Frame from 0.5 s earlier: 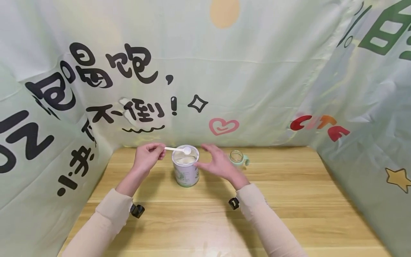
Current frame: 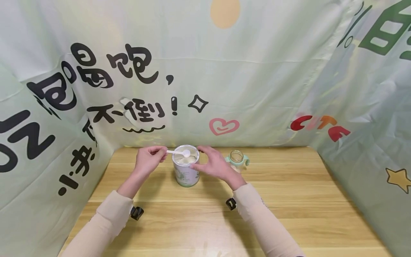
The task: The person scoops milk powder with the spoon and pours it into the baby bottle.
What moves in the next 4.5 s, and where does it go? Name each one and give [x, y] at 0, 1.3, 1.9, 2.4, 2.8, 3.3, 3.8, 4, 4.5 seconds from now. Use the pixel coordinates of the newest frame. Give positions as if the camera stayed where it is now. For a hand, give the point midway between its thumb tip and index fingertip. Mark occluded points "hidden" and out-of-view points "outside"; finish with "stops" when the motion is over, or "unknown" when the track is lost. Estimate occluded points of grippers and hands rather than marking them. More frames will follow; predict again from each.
left hand: [169, 149] [179, 158] [179, 159] [179, 159] [179, 157] [177, 151] [171, 148] stops

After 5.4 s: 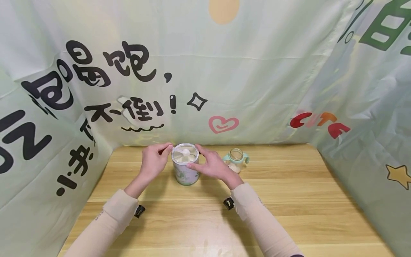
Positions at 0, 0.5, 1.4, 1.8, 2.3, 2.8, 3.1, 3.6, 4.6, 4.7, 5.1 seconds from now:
white plastic measuring spoon: [180, 151] [179, 151] [180, 157] [180, 157] [179, 155] [178, 153] [177, 151] [178, 149] [194, 143] [195, 143] [202, 142]
left hand: [175, 146] [172, 146] [181, 155] [181, 156] [179, 151] [169, 146] [166, 146] [166, 144] [182, 140] [183, 140] [192, 139]
right hand: [195, 154] [195, 154] [195, 154] [195, 154] [195, 154] [195, 154] [194, 155] [195, 154] [217, 148] [220, 148] [228, 148]

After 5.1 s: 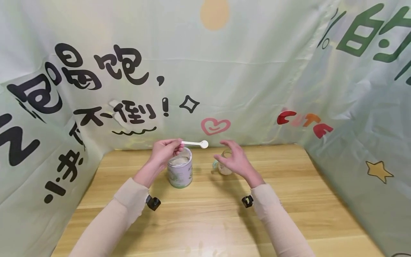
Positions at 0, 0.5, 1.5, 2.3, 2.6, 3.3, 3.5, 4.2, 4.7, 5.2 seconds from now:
white plastic measuring spoon: [195, 143] [204, 144] [216, 147] [223, 151] [224, 152] [223, 153] [223, 153] [222, 151] [222, 150] [221, 147]
left hand: [185, 141] [196, 141] [209, 143] [217, 150] [218, 153] [217, 154] [216, 154] [217, 151] [217, 151] [214, 148]
right hand: [221, 149] [227, 151] [230, 157] stops

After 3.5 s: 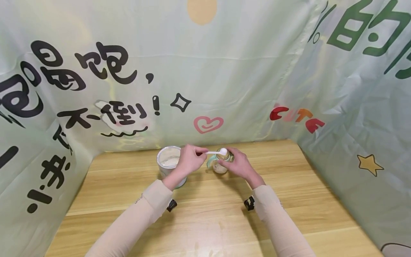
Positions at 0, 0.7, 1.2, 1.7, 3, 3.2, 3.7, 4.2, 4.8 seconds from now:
white plastic measuring spoon: [216, 152] [216, 149] [216, 149] [215, 146] [182, 141] [174, 143] [163, 148] [158, 153] [160, 157]
left hand: [210, 153] [210, 150] [210, 150] [208, 147] [171, 141] [163, 143] [151, 148] [146, 152] [149, 154]
right hand: [224, 155] [225, 155] [225, 155] [225, 155] [217, 149] [214, 148] [200, 151] [186, 158] [180, 159]

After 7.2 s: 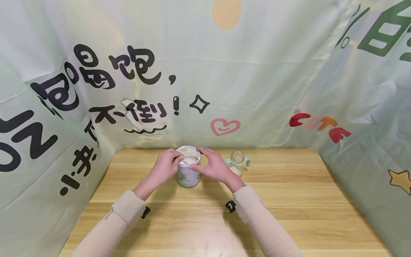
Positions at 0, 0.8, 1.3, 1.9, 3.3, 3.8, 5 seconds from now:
white plastic measuring spoon: [185, 159] [183, 156] [179, 155] [180, 149] [210, 146] [220, 147] [230, 150]
left hand: [186, 158] [173, 150] [168, 151] [169, 148] [200, 142] [210, 143] [222, 146]

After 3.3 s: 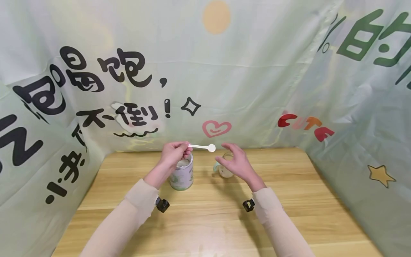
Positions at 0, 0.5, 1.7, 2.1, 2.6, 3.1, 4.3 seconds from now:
white plastic measuring spoon: [202, 147] [212, 148] [221, 151] [222, 151] [223, 153] [223, 153] [220, 150]
left hand: [192, 144] [202, 145] [214, 148] [215, 149] [217, 151] [218, 152] [213, 148]
right hand: [222, 151] [229, 154] [233, 161] stops

